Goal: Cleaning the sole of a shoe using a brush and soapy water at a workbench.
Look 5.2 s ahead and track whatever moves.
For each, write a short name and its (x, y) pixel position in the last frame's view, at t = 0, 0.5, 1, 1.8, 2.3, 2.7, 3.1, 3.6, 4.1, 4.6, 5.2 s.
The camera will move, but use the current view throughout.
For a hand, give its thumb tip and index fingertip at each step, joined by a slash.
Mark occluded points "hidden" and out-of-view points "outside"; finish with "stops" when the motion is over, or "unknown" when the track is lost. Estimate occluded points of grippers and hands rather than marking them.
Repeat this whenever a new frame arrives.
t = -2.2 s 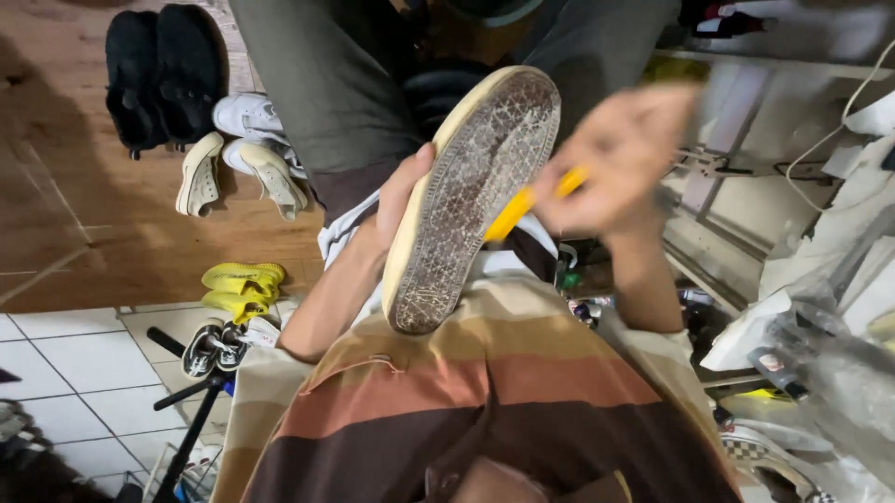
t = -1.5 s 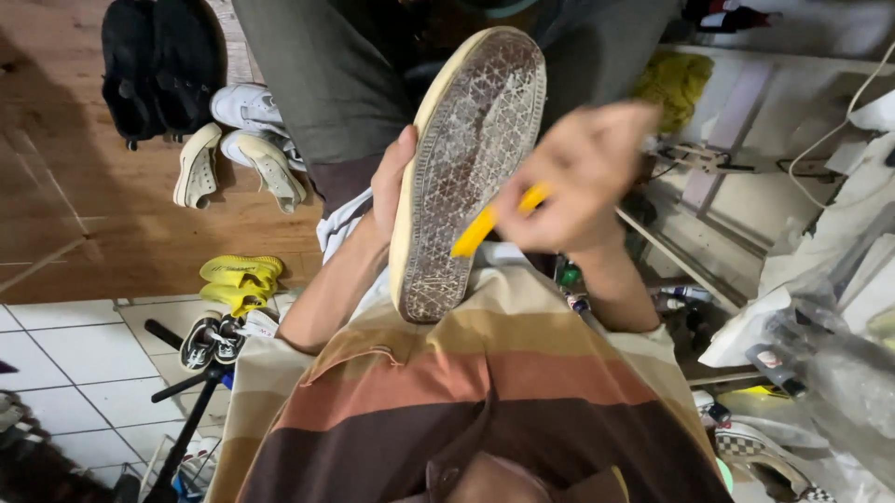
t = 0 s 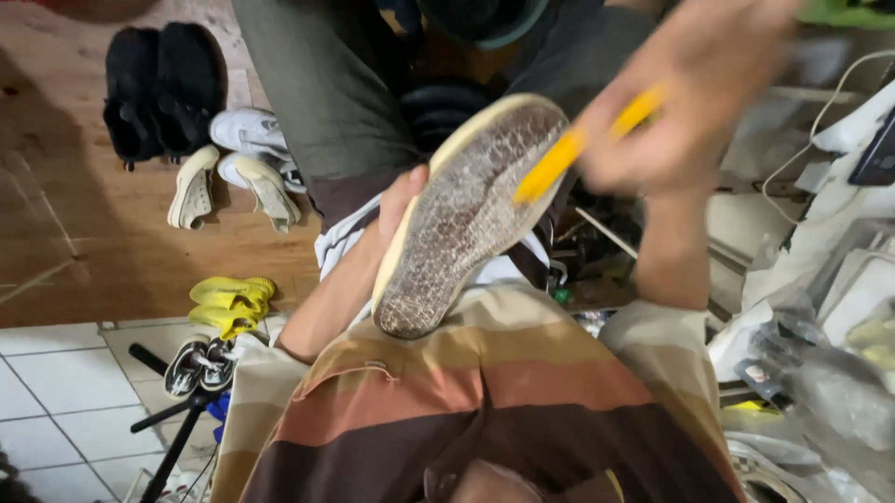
sneaker with brown patterned sole: (466, 212) (464, 205) (385, 161) (374, 173) (330, 163) (347, 149) (349, 149) (340, 141) (342, 141) (363, 143) (370, 146)
yellow scrub brush: (594, 137) (620, 121) (631, 60) (589, 23) (505, 141) (615, 47) outside outside hidden outside hidden
left hand: (420, 173)/(504, 174) (412, 166)/(483, 174) (342, 139)/(438, 138) (286, 143)/(413, 125) (286, 136)/(394, 133) (280, 114)/(393, 105) (278, 79)/(394, 77) (274, 63)/(388, 68) (270, 65)/(386, 67) (296, 67)/(403, 71) (300, 74)/(412, 79)
right hand: (620, 101)/(650, 116) (667, 76)/(693, 46) (608, 78)/(595, 81) (574, 37)/(559, 24) (511, 162)/(479, 147) (604, 73)/(587, 56) outside outside unknown

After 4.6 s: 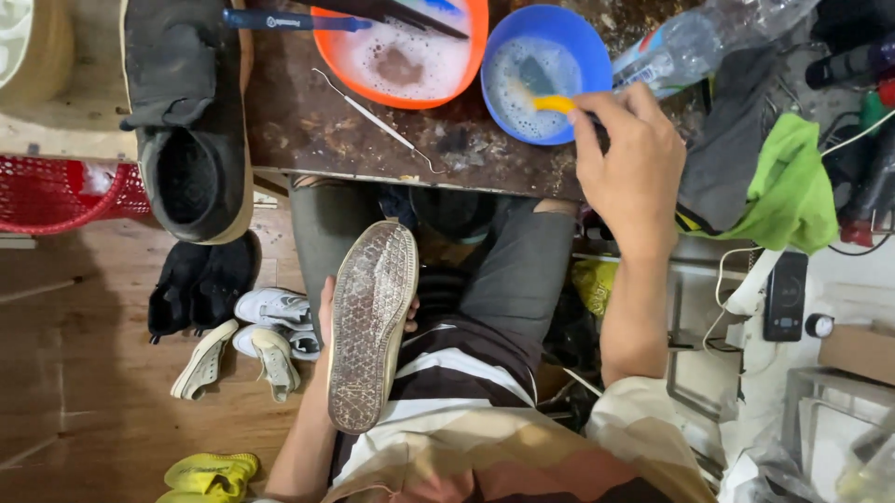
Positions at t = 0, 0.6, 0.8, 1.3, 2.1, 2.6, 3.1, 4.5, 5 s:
sneaker with brown patterned sole: (372, 324) (378, 327) (387, 331) (429, 329) (457, 362) (461, 365) (455, 363) (464, 374) (463, 374)
yellow scrub brush: (566, 105) (676, 70) (608, 101) (514, 259) (517, 334) (524, 337) (502, 355) (558, 281) (566, 289)
left hand: (331, 275)/(404, 274) (335, 281)/(411, 281) (345, 285)/(424, 281) (393, 287)/(450, 290) (435, 332)/(475, 343) (434, 338)/(475, 346) (441, 328)/(480, 354) (430, 349)/(469, 366) (422, 352)/(479, 350)
right hand: (573, 111)/(575, 102) (690, 88)/(708, 70) (621, 108)/(636, 102) (524, 247)/(542, 247) (512, 317)/(542, 314) (526, 311)/(525, 288) (499, 336)/(524, 334) (572, 248)/(596, 262) (577, 255)/(608, 273)

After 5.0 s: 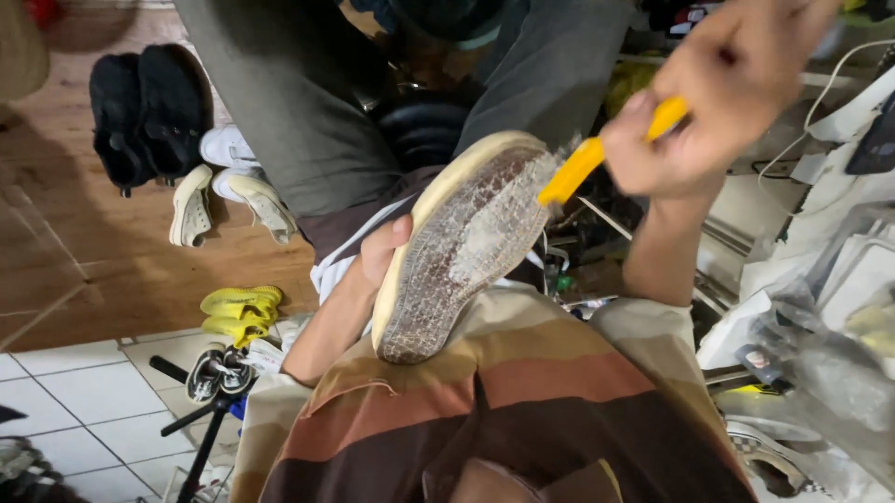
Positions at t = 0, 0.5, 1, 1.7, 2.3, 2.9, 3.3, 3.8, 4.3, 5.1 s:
sneaker with brown patterned sole: (459, 246) (453, 238) (461, 246) (446, 241) (361, 171) (373, 174) (374, 170) (372, 168) (378, 173) (439, 198)
yellow scrub brush: (615, 144) (588, 174) (568, 184) (506, 217) (642, 18) outside hidden outside outside (503, 157)
left hand: (405, 225)/(480, 212) (395, 207)/(462, 199) (417, 230)/(478, 237) (418, 212)/(474, 221) (296, 103)/(403, 100) (318, 97)/(415, 96) (317, 90)/(417, 93) (314, 96)/(417, 97) (319, 100)/(421, 100) (387, 153)/(461, 160)
right hand: (646, 84)/(694, 117) (613, 131)/(642, 133) (583, 149)/(599, 140) (505, 173)/(547, 178) (645, 2)/outside outside unknown

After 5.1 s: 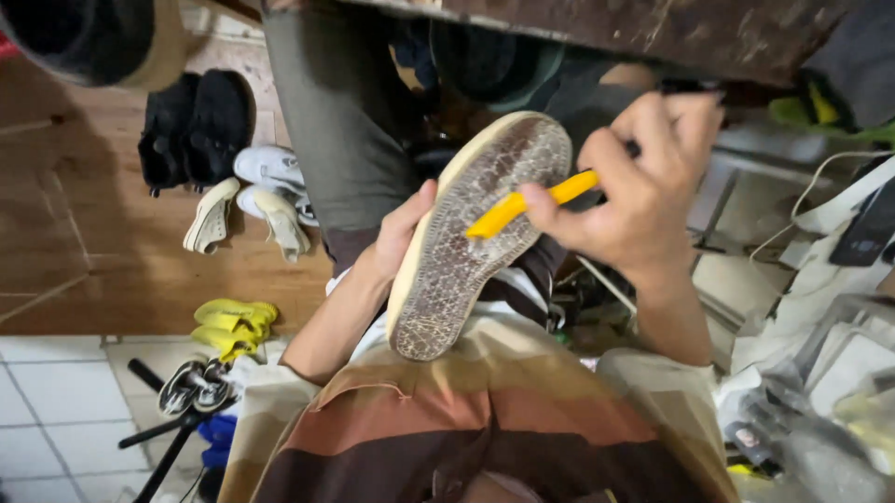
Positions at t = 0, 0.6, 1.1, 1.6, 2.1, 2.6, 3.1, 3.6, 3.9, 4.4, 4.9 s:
sneaker with brown patterned sole: (470, 232) (489, 260) (489, 273) (488, 278) (488, 276) (489, 274) (496, 261) (491, 257) (480, 267) stops
yellow scrub brush: (543, 200) (589, 196) (586, 221) (606, 220) (581, 209) (565, 249) (562, 229) (552, 226) (535, 258) (535, 259) (560, 241)
left hand: (432, 187)/(493, 202) (462, 218)/(512, 232) (466, 244)/(517, 264) (457, 251)/(506, 265) (457, 250)/(511, 266) (469, 251)/(520, 245) (478, 250)/(518, 183) (465, 242)/(510, 176) (452, 234)/(502, 249) (445, 221)/(505, 231) (449, 220)/(509, 232)
right hand: (521, 184)/(603, 172) (602, 152)/(645, 174) (589, 186)/(632, 190) (631, 185)/(657, 189) (566, 174)/(643, 189) (562, 212)/(606, 222) (558, 190)/(610, 206) (551, 188)/(597, 203) (523, 229)/(573, 229) (525, 236)/(567, 232) (570, 211)/(621, 175)

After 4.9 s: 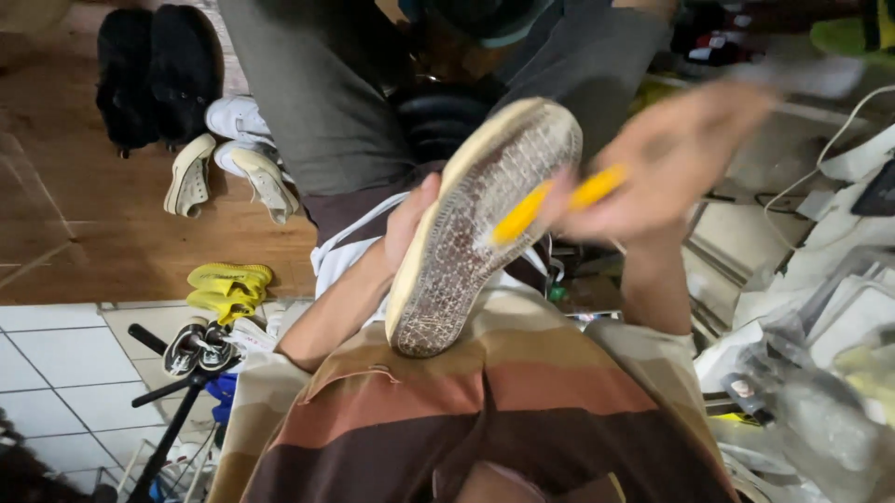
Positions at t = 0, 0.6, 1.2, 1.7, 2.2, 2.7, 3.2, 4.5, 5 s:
sneaker with brown patterned sole: (475, 224) (472, 227) (405, 157) (405, 156) (411, 155) (417, 154) (415, 160) (489, 207) (480, 205)
yellow scrub brush: (562, 200) (521, 178) hidden hidden hidden outside hidden (603, 150) (549, 177)
left hand: (436, 178)/(505, 189) (446, 186)/(505, 208) (354, 73)/(459, 78) (355, 70)/(459, 74) (364, 69)/(465, 75) (372, 68)/(451, 76) (369, 74)/(467, 81) (456, 170)/(513, 208) (454, 166)/(517, 201)
right hand: (574, 164)/(635, 120) (514, 132)/(579, 144) unknown

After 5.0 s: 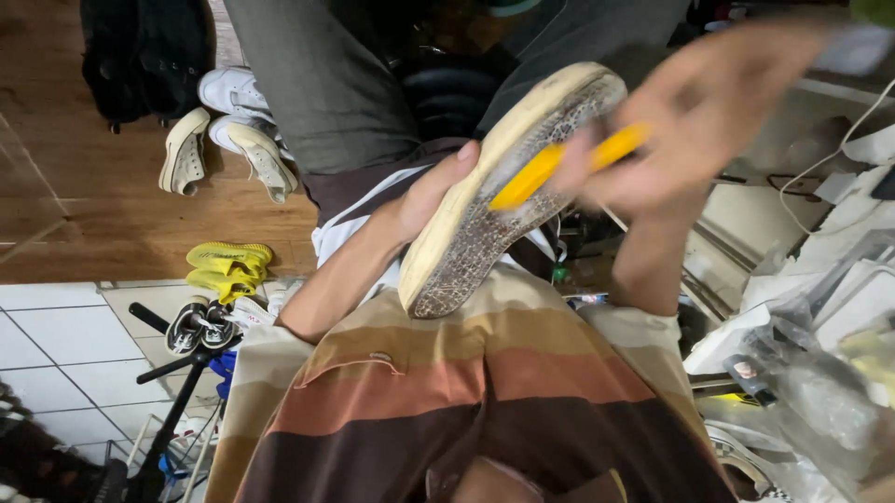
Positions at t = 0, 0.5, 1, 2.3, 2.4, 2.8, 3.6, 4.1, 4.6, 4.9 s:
sneaker with brown patterned sole: (498, 190) (493, 193) (491, 184) (502, 193) (494, 193) (505, 195) (500, 181) (494, 187) (481, 193) (480, 190)
yellow scrub brush: (573, 162) (574, 150) (524, 192) (684, 66) (595, 123) (695, 58) (645, 121) (560, 182) (519, 189) (507, 207)
left hand: (473, 149)/(534, 185) (469, 147)/(527, 172) (463, 124)/(526, 168) (467, 159)/(521, 166) (468, 154)/(520, 178) (471, 155)/(525, 167) (460, 132)/(525, 133) (466, 136)/(529, 158) (467, 136)/(526, 164) (459, 139)/(521, 175)
right hand: (585, 115)/(680, 39) (584, 100)/(639, 118) (526, 162)/(582, 166) (709, 23)/(757, 54) (629, 88)/(665, 106) (726, 24)/(760, 58) (679, 81)/(710, 103) (580, 137)/(606, 106) (499, 154)/(564, 159) (492, 176)/(540, 179)

